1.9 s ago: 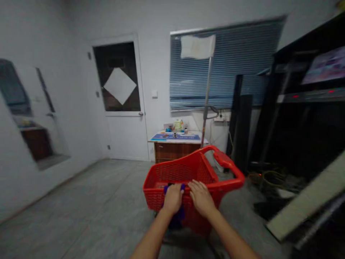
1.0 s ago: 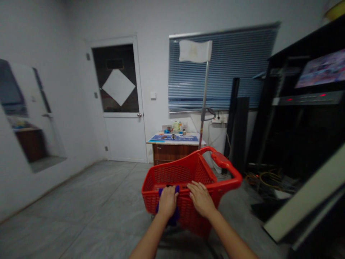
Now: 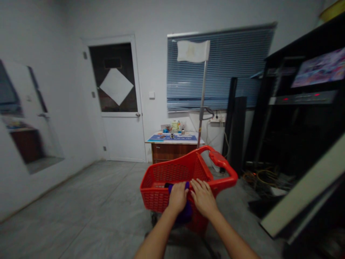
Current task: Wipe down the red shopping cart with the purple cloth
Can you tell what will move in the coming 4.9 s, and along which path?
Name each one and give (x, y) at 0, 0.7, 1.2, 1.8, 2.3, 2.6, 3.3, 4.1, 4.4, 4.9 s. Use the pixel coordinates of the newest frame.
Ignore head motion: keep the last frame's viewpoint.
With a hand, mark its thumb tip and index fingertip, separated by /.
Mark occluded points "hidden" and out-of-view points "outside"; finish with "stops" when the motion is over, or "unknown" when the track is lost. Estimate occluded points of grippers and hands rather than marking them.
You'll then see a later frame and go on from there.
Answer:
purple cloth: (181, 202) (178, 201) (182, 202) (177, 201) (173, 199) (171, 202) (170, 201) (178, 201) (172, 201) (173, 202)
left hand: (185, 190)/(186, 183) (183, 189)/(183, 183) (186, 189)/(187, 182) (182, 189)/(183, 183) (179, 190)/(180, 185) (177, 192)/(179, 187) (176, 191)/(178, 185) (184, 190)/(185, 183) (178, 190)/(180, 185) (179, 191)/(180, 184)
right hand: (191, 191)/(189, 181) (191, 191)/(189, 181) (193, 190)/(193, 181) (195, 191)/(194, 180) (198, 190)/(196, 181) (202, 191)/(198, 182) stops

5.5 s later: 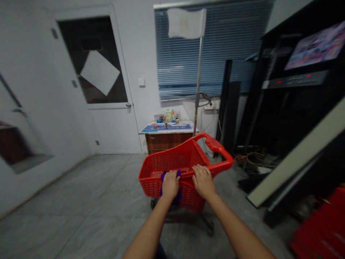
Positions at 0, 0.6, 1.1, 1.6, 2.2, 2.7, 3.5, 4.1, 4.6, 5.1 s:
purple cloth: (172, 187) (170, 187) (176, 187) (180, 187) (180, 187) (184, 186) (189, 186) (191, 185) (188, 185) (186, 185)
left hand: (177, 176)/(178, 171) (176, 176)/(177, 171) (182, 175)/(183, 170) (185, 175)/(186, 169) (187, 175)/(187, 169) (189, 175)/(190, 168) (194, 174)/(194, 167) (195, 174)/(196, 167) (192, 175)/(193, 167) (191, 174)/(192, 167)
right hand: (194, 175)/(192, 167) (193, 175)/(192, 167) (195, 175)/(192, 166) (205, 172)/(202, 164) (205, 171)/(202, 163) (203, 173)/(201, 163) (204, 174)/(200, 164) (211, 171)/(207, 161) stops

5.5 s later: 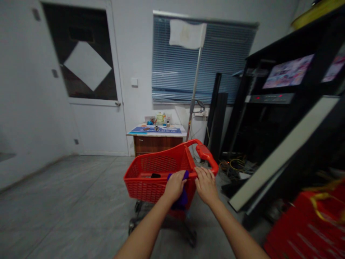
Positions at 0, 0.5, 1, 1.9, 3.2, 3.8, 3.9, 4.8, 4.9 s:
red shopping cart: (170, 175) (170, 174) (166, 176) (162, 175) (160, 173) stops
purple cloth: (180, 191) (181, 191) (169, 192) (174, 191) (167, 190) (171, 190) (169, 189) (173, 189) (168, 189)
left hand: (184, 179)/(186, 171) (187, 178)/(189, 171) (173, 178)/(175, 172) (179, 177)/(182, 168) (171, 177)/(173, 169) (175, 177)/(178, 169) (175, 176)/(177, 168) (178, 176)/(181, 168) (174, 175)/(177, 168)
right hand: (197, 177)/(194, 168) (197, 177)/(194, 168) (192, 178)/(189, 168) (190, 178)/(186, 168) (192, 175)/(190, 164) stops

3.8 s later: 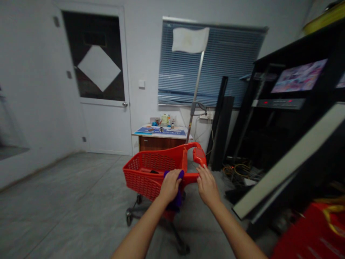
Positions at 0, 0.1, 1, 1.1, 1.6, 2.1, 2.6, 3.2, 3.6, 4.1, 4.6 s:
purple cloth: (175, 191) (173, 190) (177, 191) (172, 191) (174, 190) (174, 190) (176, 190) (170, 190) (176, 191) (172, 190) (162, 189)
left hand: (179, 178)/(183, 171) (179, 178)/(182, 170) (182, 178)/(186, 170) (179, 177)/(182, 169) (180, 177)/(183, 170) (180, 177)/(184, 169) (182, 175)/(185, 169) (175, 177)/(179, 169) (182, 178)/(186, 169) (178, 177)/(181, 168) (168, 175)/(171, 168)
right hand: (199, 177)/(196, 168) (198, 177)/(195, 168) (198, 177)/(194, 168) (197, 177)/(194, 167) (197, 177)/(194, 167) (194, 177)/(192, 167) (191, 177)/(190, 166) (195, 174)/(193, 164) (195, 175)/(193, 164) (193, 175)/(192, 163) (192, 176)/(188, 166)

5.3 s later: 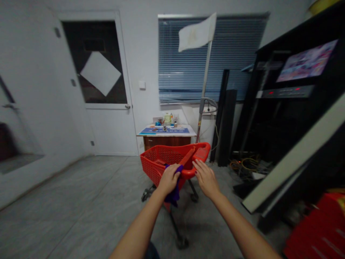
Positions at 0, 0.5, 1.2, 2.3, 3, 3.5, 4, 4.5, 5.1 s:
red shopping cart: (175, 170) (175, 169) (175, 170) (175, 169) (175, 169) (175, 168) (176, 168) (180, 167) (183, 168)
purple cloth: (172, 186) (174, 186) (181, 187) (181, 187) (180, 186) (180, 185) (168, 185) (168, 187) (161, 185)
left hand: (179, 172)/(181, 165) (180, 172)/(182, 165) (188, 174)/(191, 167) (187, 174)/(190, 167) (186, 174)/(189, 167) (187, 175)/(189, 167) (172, 171)/(175, 165) stops
right hand: (196, 172)/(192, 162) (197, 171)/(193, 162) (196, 171)/(192, 162) (196, 171)/(192, 161) (196, 171)/(193, 162) (195, 172)/(192, 162) (190, 173)/(188, 163) (193, 170)/(190, 160) (184, 171)/(183, 161)

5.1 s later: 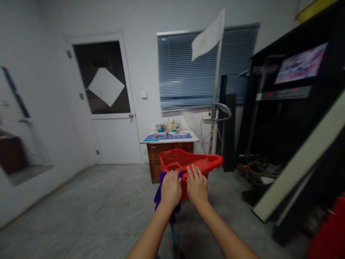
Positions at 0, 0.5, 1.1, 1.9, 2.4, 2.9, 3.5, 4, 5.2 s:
purple cloth: (167, 192) (170, 192) (172, 190) (169, 184) (167, 183) (167, 183) (167, 185) (166, 185) (164, 183)
left hand: (178, 177)/(180, 172) (174, 181)/(177, 172) (176, 182)/(180, 173) (171, 186)/(177, 175) (172, 188)/(180, 178) (171, 186)/(178, 175) (171, 186)/(178, 175) (173, 185)/(181, 173) (172, 181)/(176, 171)

